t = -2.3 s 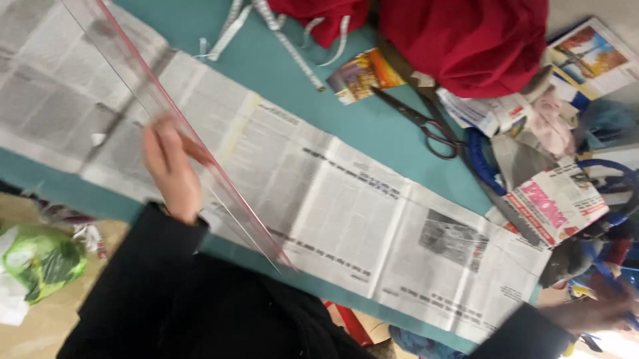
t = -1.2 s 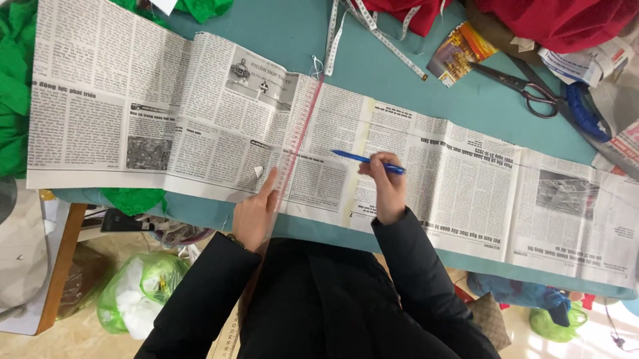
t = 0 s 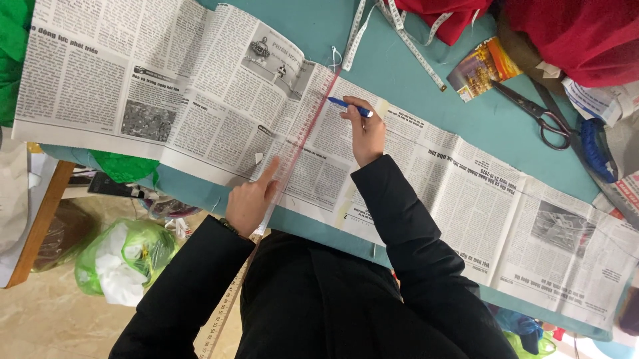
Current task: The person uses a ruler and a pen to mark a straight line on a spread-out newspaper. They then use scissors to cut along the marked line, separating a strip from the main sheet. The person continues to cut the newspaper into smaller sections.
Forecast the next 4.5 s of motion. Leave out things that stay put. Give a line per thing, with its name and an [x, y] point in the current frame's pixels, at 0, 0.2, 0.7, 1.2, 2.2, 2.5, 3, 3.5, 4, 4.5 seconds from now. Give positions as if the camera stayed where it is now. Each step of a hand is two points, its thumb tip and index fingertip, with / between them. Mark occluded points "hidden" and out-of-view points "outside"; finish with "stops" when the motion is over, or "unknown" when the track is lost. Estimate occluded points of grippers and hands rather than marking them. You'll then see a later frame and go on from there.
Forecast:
clear ruler with red edge: [282, 177] [284, 176] [283, 178] [282, 178] [281, 180] [282, 179] [282, 180] [283, 180] [280, 177] [204, 93]
blue pen: [349, 107] [338, 126] [338, 115] [333, 123] [346, 103] [338, 117] [339, 109] [327, 129] [316, 212] [354, 235]
left hand: [276, 186]/[277, 160] [277, 186]/[278, 161] [278, 185]/[277, 160] [277, 185]/[277, 160] [276, 184]/[276, 160] [277, 185]/[276, 160] [277, 185]/[276, 160] [277, 185]/[277, 160] [278, 185]/[278, 158] [195, 98]/[172, 57]
right hand: [352, 108]/[345, 100] [334, 128]/[328, 121] [336, 115]/[330, 112] [334, 125]/[327, 123] [347, 102]/[342, 98] [334, 118]/[330, 115] [339, 107]/[335, 108] [324, 130]/[323, 128] [320, 211]/[313, 206] [327, 236]/[328, 215]

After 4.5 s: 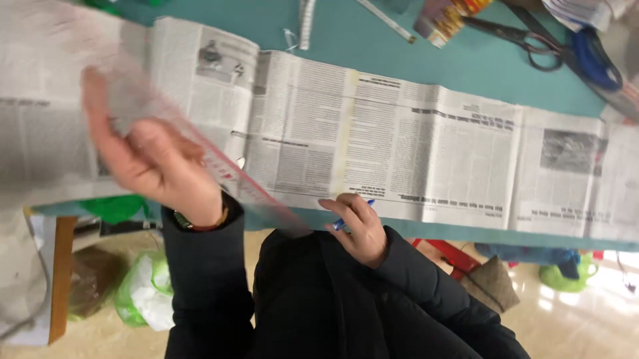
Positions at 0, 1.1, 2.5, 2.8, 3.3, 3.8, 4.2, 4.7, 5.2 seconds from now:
clear ruler with red edge: [165, 115] [413, 89] [428, 68] [428, 68] [428, 68] [428, 68] [428, 68] hidden hidden
blue pen: [353, 214] [508, 134] [516, 83] [516, 83] [516, 83] [516, 83] [516, 83] hidden hidden
large black scissors: [519, 40] [519, 40] [508, 23] [514, 78] [413, 232] [309, 307] [285, 311] [251, 263] [250, 247]
left hand: [145, 124]/[108, 89] [424, 180]/[419, 162] [324, 193]/[320, 190] [323, 180]/[317, 173] [277, 178]/[273, 159] [261, 198]/[267, 176] [262, 207]/[266, 172] [254, 212]/[257, 175] [256, 213]/[257, 175]
right hand: [330, 221]/[325, 201] [479, 134]/[482, 129] [527, 61]/[548, 45] [519, 123]/[535, 116] [381, 255]/[388, 224] [313, 322]/[305, 284] [297, 320]/[289, 287] [255, 281]/[266, 253] [252, 265]/[267, 241]

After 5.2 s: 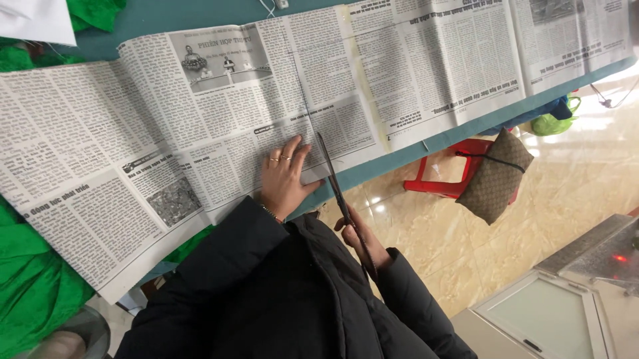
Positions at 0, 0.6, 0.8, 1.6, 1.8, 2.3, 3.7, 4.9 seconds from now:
large black scissors: [344, 209] [343, 203] [338, 192] [330, 173] [328, 166] [325, 157] [312, 120] [298, 91]
long taped newspaper sheet: [329, 95] [329, 95] [329, 95] [328, 90] [329, 89] [330, 91] [331, 87] [350, 75]
left hand: [320, 182]/[307, 147] [316, 179]/[306, 143] [315, 173]/[304, 141] [294, 161]/[299, 138] [288, 161]/[295, 135] [279, 175]/[278, 160] [268, 172]/[253, 158] [258, 172]/[248, 162]
right hand: [347, 225]/[341, 201] [344, 216]/[336, 199] [340, 204]/[331, 193] [334, 184]/[322, 182] [331, 177]/[319, 176] [328, 164]/[317, 166] [313, 127]/[305, 133] [297, 94]/[296, 108]

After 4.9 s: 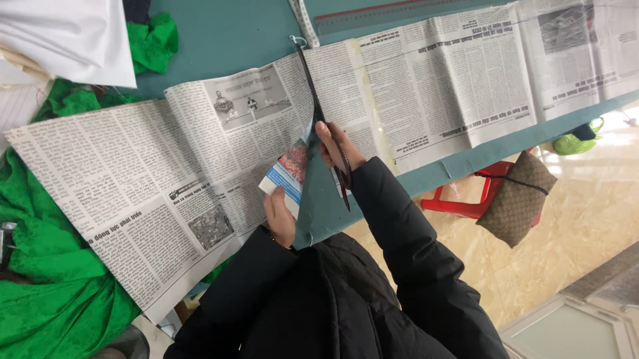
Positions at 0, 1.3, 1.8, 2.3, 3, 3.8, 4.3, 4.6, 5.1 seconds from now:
large black scissors: [321, 122] [536, 226] [587, 172] [569, 124] [621, 93] outside outside outside [624, 105]
long taped newspaper sheet: [369, 105] [457, 82] [448, 72] [436, 58] [468, 62] [537, 78] stops
shorter newspaper section: [165, 184] [285, 166] [285, 166] [285, 166] hidden hidden hidden hidden hidden
left hand: [282, 197]/[272, 187] [338, 109]/[301, 89] unknown
right hand: [321, 124]/[319, 136] [550, 235]/[519, 220] [593, 183]/[569, 167] [576, 132]/[554, 122] outside/[605, 98] outside/[634, 114] outside outside/[630, 104] outside/[611, 105]

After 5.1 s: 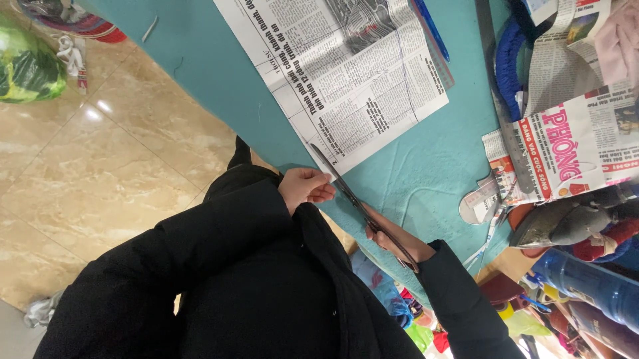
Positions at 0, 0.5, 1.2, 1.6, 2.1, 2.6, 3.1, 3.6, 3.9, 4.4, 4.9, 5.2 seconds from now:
large black scissors: [361, 207] [360, 207] [350, 195] [350, 194] [341, 183] [331, 171] [321, 159] [314, 155] [317, 154] [319, 156] [360, 168] [412, 187]
long taped newspaper sheet: [334, 70] [336, 68] [333, 66] [333, 65] [331, 62] [329, 59] stops
thin white paper sliver: hidden hidden hidden hidden hidden hidden [319, 157] [319, 157] [318, 156] [319, 156] [332, 170] [392, 190]
left hand: [332, 176]/[328, 181] [332, 177]/[329, 181] [332, 181]/[330, 184] [330, 182]/[330, 184] [329, 183]/[328, 185] [329, 184]/[326, 186] [327, 185]/[322, 188] [327, 188]/[323, 189] [327, 188]/[322, 189] [327, 188]/[322, 189] [331, 186]/[331, 194] [382, 215]/[379, 216]
right hand: [376, 231]/[360, 203] [370, 234]/[359, 202] [361, 214]/[345, 192] [362, 212]/[349, 192] [351, 200]/[341, 182] [339, 184]/[329, 172] [332, 173]/[332, 188] [322, 158]/[331, 190] [325, 155]/[332, 190] [326, 155]/[334, 189] [385, 180]/[346, 184] [390, 206]/[392, 201]

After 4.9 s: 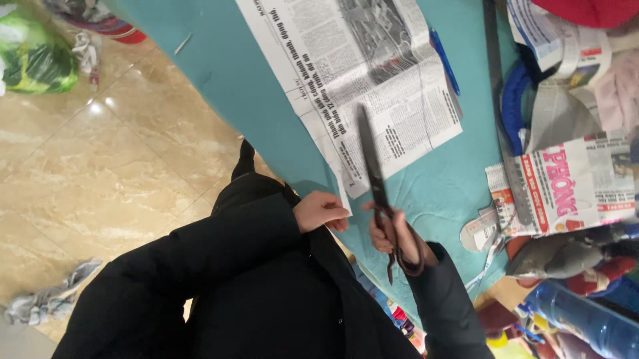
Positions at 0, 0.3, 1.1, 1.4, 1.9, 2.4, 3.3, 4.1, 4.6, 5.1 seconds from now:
large black scissors: [379, 194] [424, 215] [461, 256] [372, 233] [310, 265] [238, 255] [250, 126] [252, 98] [270, 100] [287, 103]
long taped newspaper sheet: [351, 85] [351, 85] outside outside [331, 27] [335, 30] [335, 9] [343, 27] stops
thin white paper sliver: [342, 189] [398, 213] [434, 216] [434, 216] [434, 216] [434, 216] [434, 216] [434, 216] hidden hidden
left hand: [348, 208]/[347, 216] [395, 240]/[392, 240] [285, 85]/[314, 100] [315, 87]/[327, 95] [346, 176]/[359, 170] [267, 127]/[323, 146] [300, 131]/[331, 158] [329, 140]/[332, 142] [328, 139]/[344, 150] [328, 138]/[337, 142]
right hand: [405, 209]/[364, 208] [402, 231]/[404, 226] [429, 261]/[437, 270] [349, 231]/[358, 239] [289, 257]/[294, 262] [218, 250]/[222, 251] [244, 133]/[249, 109] [246, 98]/[253, 82] [269, 97]/[273, 84] [288, 100]/[287, 88]

